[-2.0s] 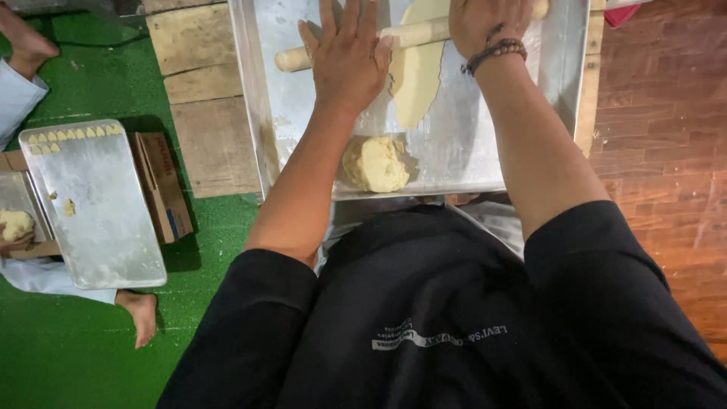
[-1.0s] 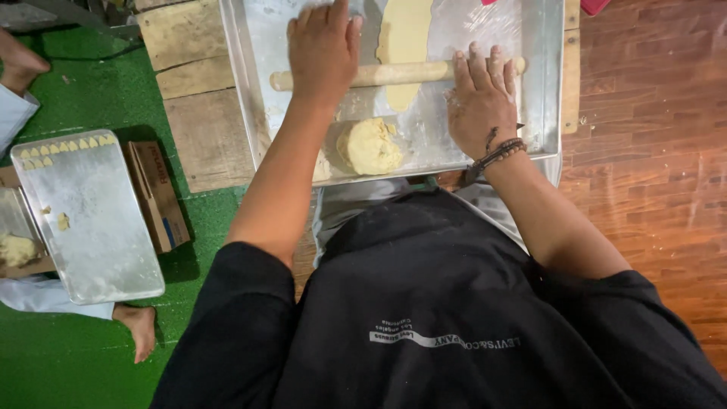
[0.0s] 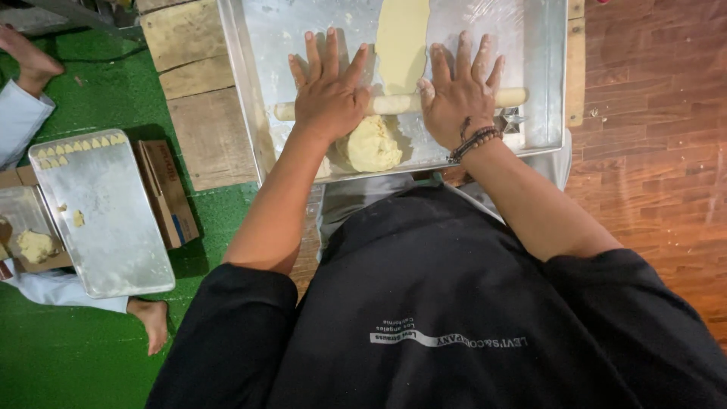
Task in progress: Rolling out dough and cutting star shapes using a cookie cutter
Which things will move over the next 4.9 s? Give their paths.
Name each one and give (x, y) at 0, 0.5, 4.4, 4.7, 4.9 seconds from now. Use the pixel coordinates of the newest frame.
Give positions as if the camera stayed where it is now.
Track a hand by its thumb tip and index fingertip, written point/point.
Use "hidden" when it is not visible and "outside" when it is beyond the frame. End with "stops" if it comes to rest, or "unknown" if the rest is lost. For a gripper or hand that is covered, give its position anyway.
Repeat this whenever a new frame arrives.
wooden rolling pin: (401, 105) (403, 85) outside outside (315, 8)
left hand: (366, 88)/(361, 47) (358, 42)/(344, 12) outside unknown
right hand: (422, 82)/(438, 46) (417, 42)/(439, 9) (525, 11)/outside (520, 98)/(523, 80) (509, 135)/(517, 110)

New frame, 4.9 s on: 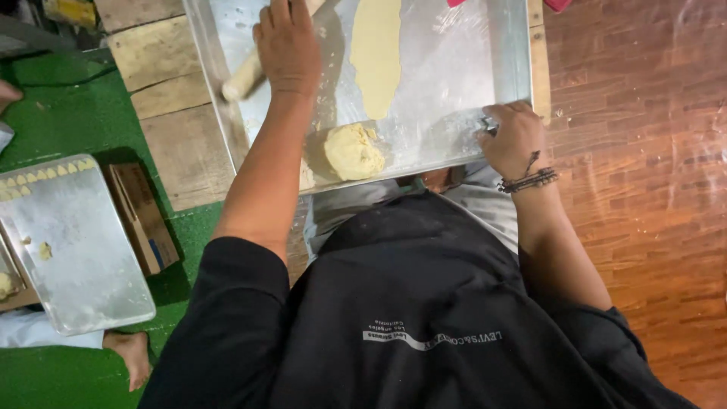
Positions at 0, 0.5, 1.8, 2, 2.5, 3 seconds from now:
metal star cookie cutter: (488, 123) (456, 72) outside stops
left hand: (302, 22)/outside (292, 43)/(273, 13) stops
right hand: (481, 136)/(488, 112) (458, 88)/(455, 61) (399, 10)/outside (398, 9)/outside (400, 10)/outside (408, 6)/outside

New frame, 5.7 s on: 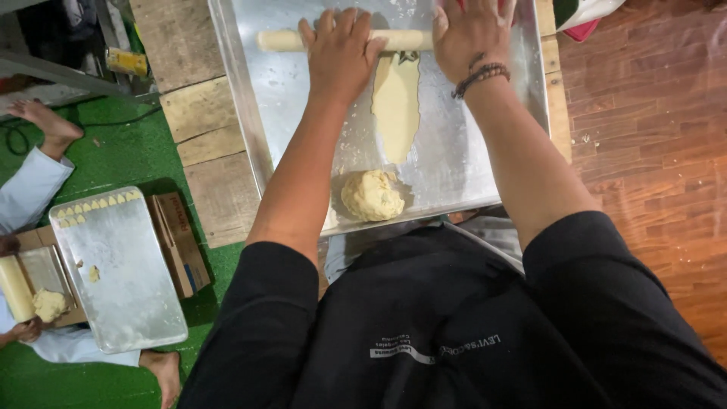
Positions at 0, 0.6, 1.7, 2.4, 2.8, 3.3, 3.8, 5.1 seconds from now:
wooden rolling pin: (381, 40) (349, 44) (325, 49) (324, 51) (324, 52) (324, 53) (326, 49) (379, 65)
metal star cookie cutter: (407, 53) (407, 53) (422, 39) (380, 62) (381, 60) (380, 61) (383, 81) (383, 81)
left hand: (382, 38)/(366, 18) (336, 61)/(324, 39) (324, 64)/(309, 43) (324, 65)/(307, 42) (324, 66)/(308, 42) (324, 65)/(308, 43) (324, 66)/(311, 42) (368, 69)/(343, 42)

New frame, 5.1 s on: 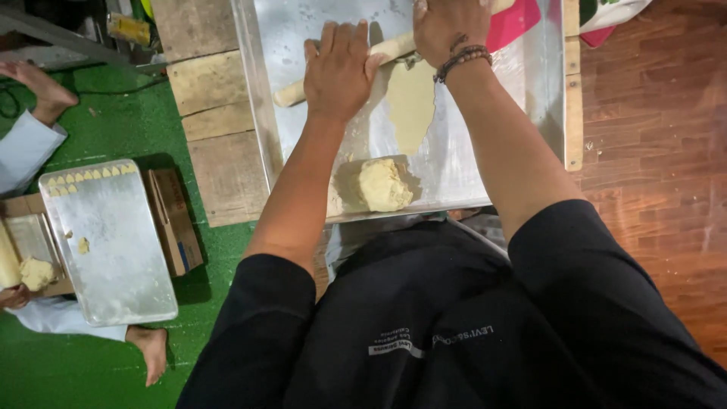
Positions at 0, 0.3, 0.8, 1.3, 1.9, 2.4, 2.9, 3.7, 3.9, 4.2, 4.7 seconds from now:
wooden rolling pin: (394, 48) (394, 56) (394, 54) (396, 51) (398, 63) (374, 48) (364, 50) stops
metal star cookie cutter: (408, 60) (408, 60) (408, 60) (408, 60) (408, 60) (411, 58) (421, 45) (429, 66) stops
left hand: (383, 51)/(359, 20) (382, 74)/(366, 37) (385, 60)/(362, 26) (383, 41)/(360, 26) (374, 78)/(364, 50) (361, 67)/(347, 44) stops
right hand: (420, 0)/(428, 0) (425, 17)/outside (424, 12)/outside (426, 5)/outside (428, 35)/outside (413, 66)/(427, 42) (432, 52)/(441, 48) (432, 71)/(449, 45) (427, 76)/(453, 43) (425, 76)/(470, 30) (429, 74)/(473, 30)

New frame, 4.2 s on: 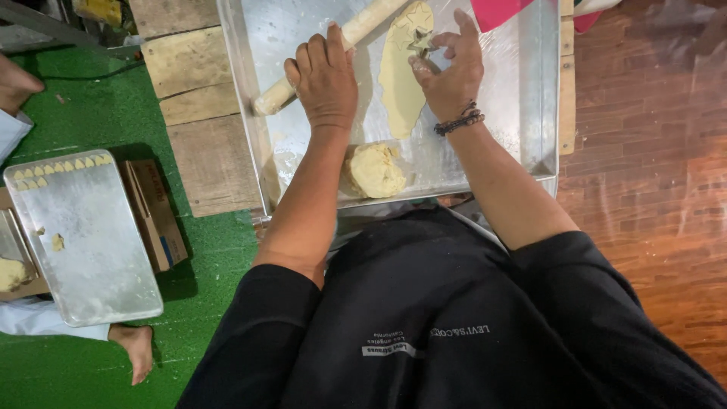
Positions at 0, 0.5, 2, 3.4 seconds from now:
right hand: (414, 62)/(459, 13) (418, 61)/(461, 14) (412, 62)/(466, 16) (475, 54)/(519, 15)

